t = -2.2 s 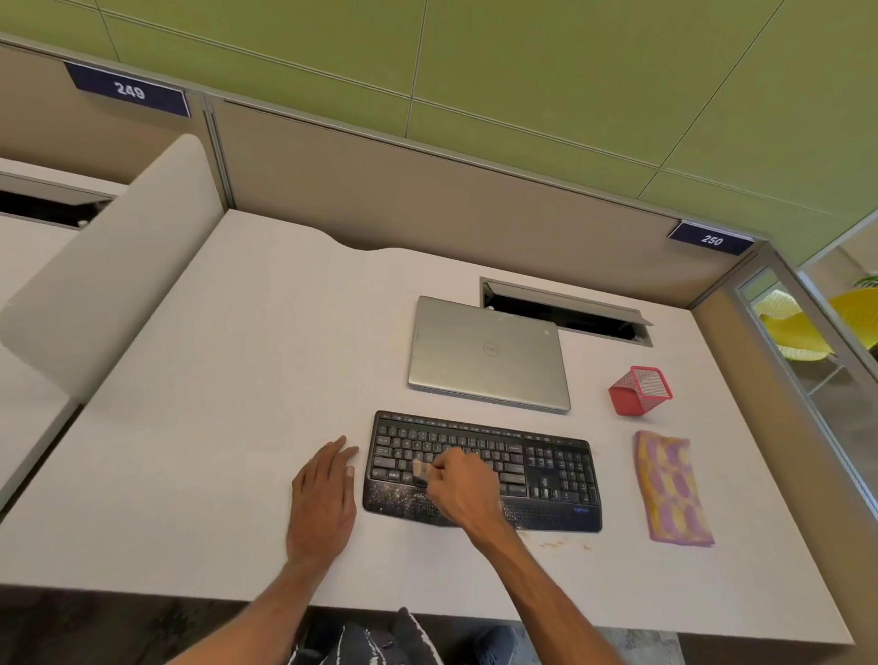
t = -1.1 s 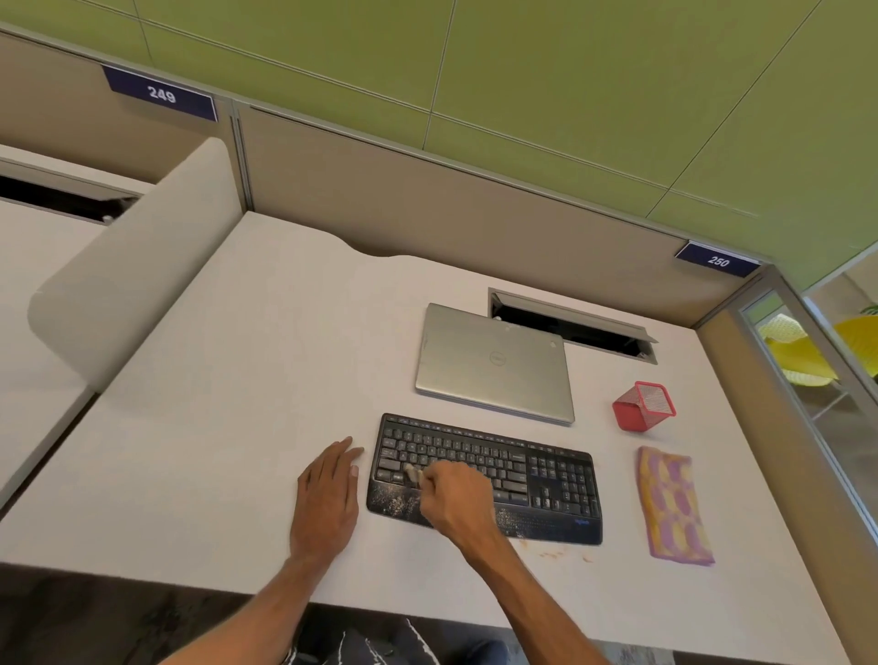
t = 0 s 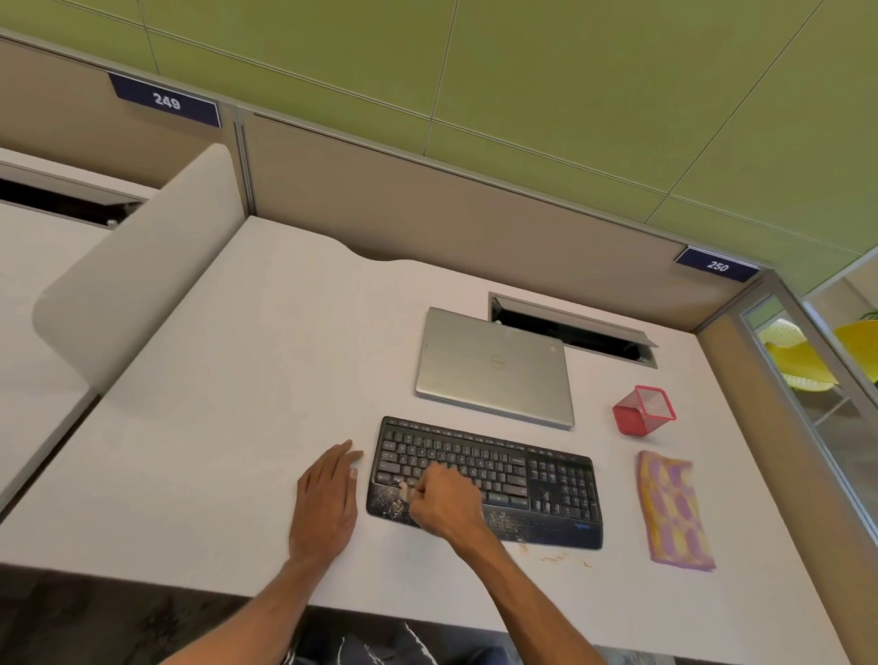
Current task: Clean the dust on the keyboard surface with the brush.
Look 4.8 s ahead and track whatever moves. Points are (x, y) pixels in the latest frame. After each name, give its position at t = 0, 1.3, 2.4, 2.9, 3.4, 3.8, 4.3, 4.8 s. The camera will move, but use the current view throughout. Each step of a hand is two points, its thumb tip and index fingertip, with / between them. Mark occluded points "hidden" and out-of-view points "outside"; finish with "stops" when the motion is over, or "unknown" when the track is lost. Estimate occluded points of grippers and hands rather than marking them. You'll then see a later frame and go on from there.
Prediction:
small wooden-handled brush: (409, 491) (400, 476) (401, 474) (409, 482) (389, 480) (388, 479) (376, 480) (381, 497)
right hand: (422, 495)/(421, 505) (404, 473)/(411, 490) (413, 481)/(412, 494) (432, 496)/(426, 499) (403, 487)/(403, 495) (406, 486)/(408, 500) (389, 493)/(390, 496) (391, 493)/(395, 501)

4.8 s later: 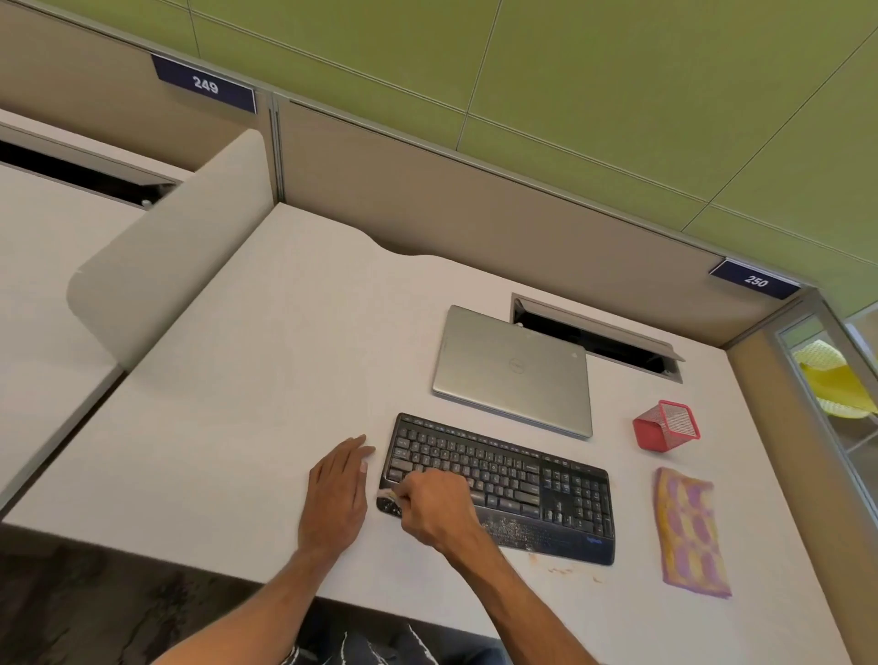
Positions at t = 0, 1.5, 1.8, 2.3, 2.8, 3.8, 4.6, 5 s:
small wooden-handled brush: (392, 495) (389, 482) (393, 471) (398, 483) (397, 485) (413, 494) (431, 526) (434, 526)
right hand: (403, 492)/(407, 500) (407, 481)/(413, 491) (409, 485)/(409, 492) (409, 507)/(406, 501) (409, 508)/(407, 503) (426, 518)/(418, 498) (441, 552)/(431, 538) (442, 549)/(436, 545)

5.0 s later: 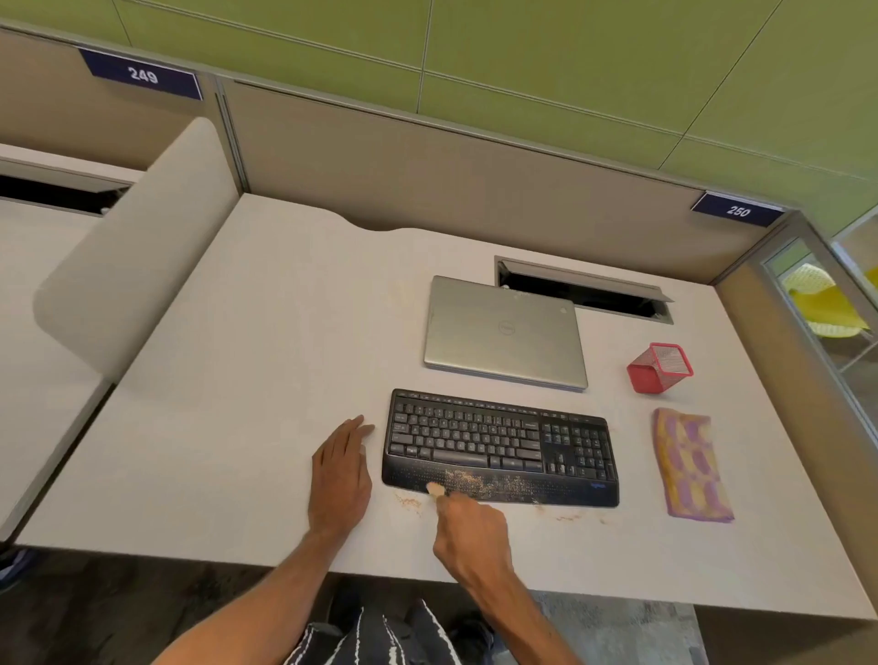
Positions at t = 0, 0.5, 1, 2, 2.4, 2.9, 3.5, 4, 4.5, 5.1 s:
small wooden-handled brush: (439, 492) (448, 493) (459, 488) (474, 473) (477, 475) (490, 484) (500, 477) (510, 479) (517, 483) (528, 477)
right hand: (449, 512)/(443, 509) (455, 516)/(448, 503) (467, 509)/(461, 500) (486, 506)/(477, 480) (486, 508)/(479, 483) (499, 510)/(493, 483) (508, 503)/(505, 477) (521, 507)/(517, 481) (529, 510)/(524, 483) (539, 503)/(536, 477)

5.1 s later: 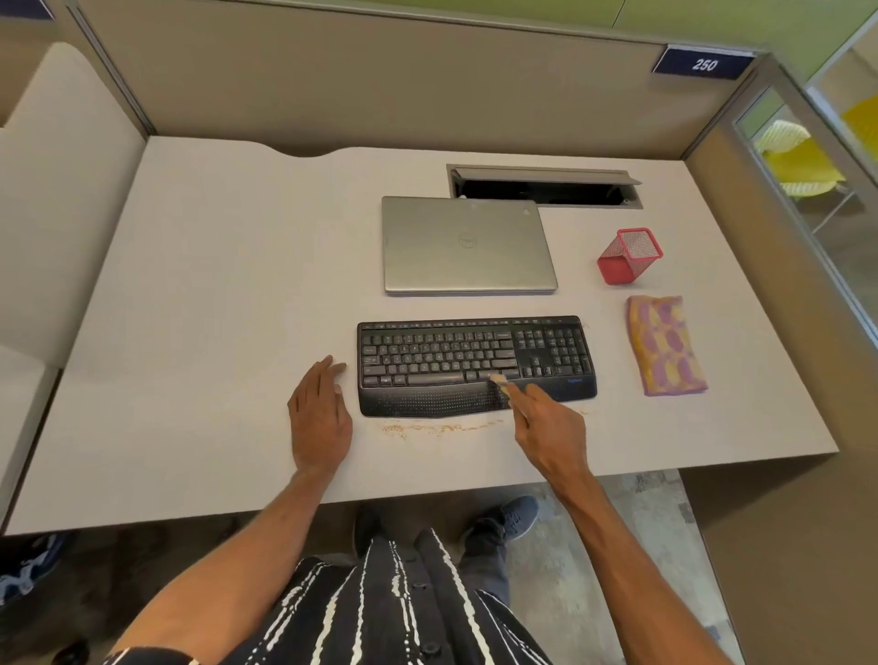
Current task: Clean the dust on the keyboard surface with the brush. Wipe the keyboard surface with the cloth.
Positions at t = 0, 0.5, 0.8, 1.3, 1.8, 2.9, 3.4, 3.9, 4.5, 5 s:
small wooden-handled brush: (503, 384) (513, 389) (519, 409) (523, 392) (542, 389) (529, 398) (520, 392) (473, 399) (409, 430) (499, 373)
left hand: (332, 393)/(340, 368) (334, 392)/(340, 369) (333, 392)/(339, 368) (333, 392)/(339, 369) (334, 391)/(340, 369) (332, 391)/(340, 368) (333, 392)/(340, 368) (331, 392)/(340, 368) (331, 388)/(338, 367) (405, 349)/(409, 328)
right hand: (517, 406)/(511, 383) (526, 410)/(522, 388) (530, 431)/(524, 413) (534, 412)/(530, 399) (554, 415)/(552, 394) (536, 407)/(532, 416) (528, 412)/(523, 420) (474, 412)/(470, 418) (413, 430)/(409, 432) (508, 382)/(503, 382)

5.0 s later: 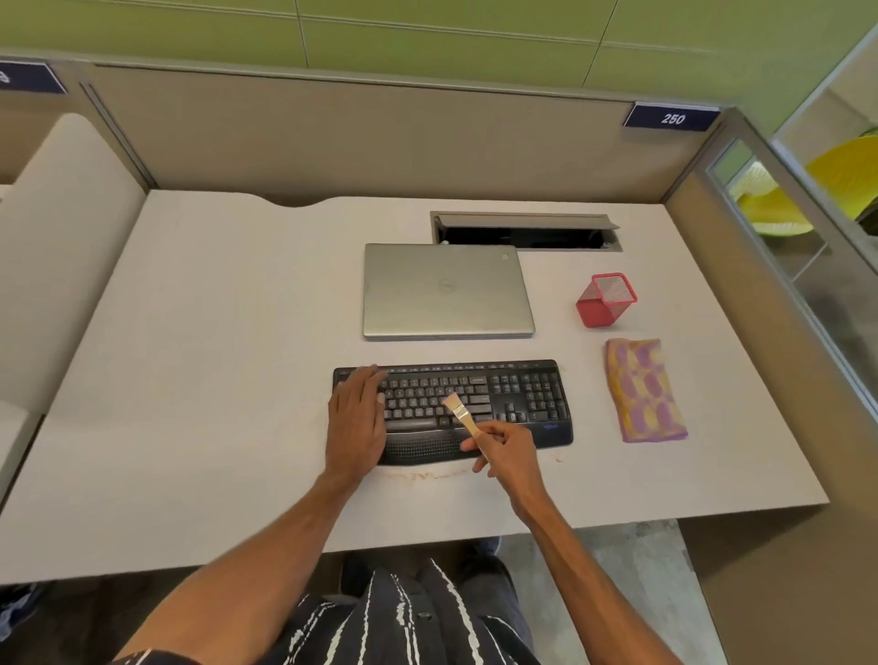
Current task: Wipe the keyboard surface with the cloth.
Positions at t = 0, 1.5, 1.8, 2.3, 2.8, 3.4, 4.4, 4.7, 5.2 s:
small wooden-handled brush: (468, 421) (549, 299) (550, 296) (550, 304) stops
purple and yellow patterned cloth: (643, 389) (643, 389) (643, 389) (643, 389) (639, 394) (615, 376) (379, 387) (366, 393) (389, 394)
left hand: (376, 397)/(381, 374) (539, 303)/(538, 278) (538, 308)/(538, 285) (565, 331)/(563, 304) (603, 355)/(601, 326) (544, 363)/(539, 332) (349, 406)/(316, 369) (352, 416)/(309, 381) (379, 428)/(330, 382)
right hand: (475, 431)/(471, 431) (559, 304)/(557, 306) (557, 308)/(556, 301) (618, 347)/(622, 335) (613, 372)/(645, 345) (629, 383)/(623, 342) (383, 381)/(354, 344) (356, 402)/(324, 368) (379, 394)/(349, 362)

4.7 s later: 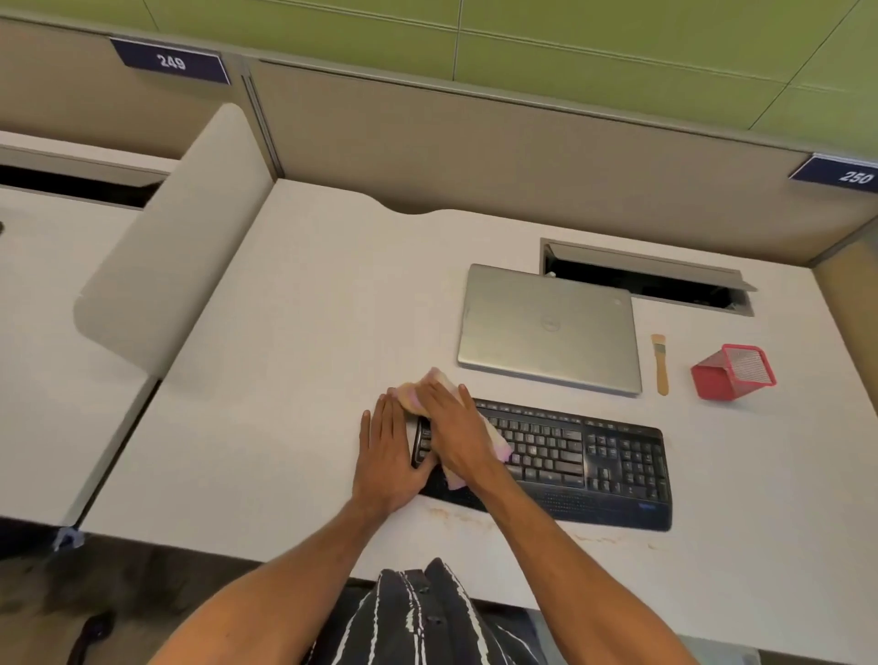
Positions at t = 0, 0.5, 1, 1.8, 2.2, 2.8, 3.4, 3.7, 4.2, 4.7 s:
purple and yellow patterned cloth: (451, 424) (475, 430) (510, 438) (528, 444) (495, 436) (593, 455) (556, 454) (632, 465) (577, 456) (623, 461)
left hand: (435, 446)/(398, 399) (462, 467)/(420, 405) (464, 472)/(416, 407) (464, 473)/(421, 405) (479, 477)/(422, 408) (487, 482)/(421, 401) stops
right hand: (442, 433)/(417, 391) (467, 429)/(443, 390) (496, 430)/(481, 399) (517, 431)/(505, 402) (481, 423)/(462, 394) (590, 451)/(591, 414) (539, 459)/(538, 409) (629, 467)/(626, 427) (560, 449)/(556, 409) (615, 445)/(606, 416)

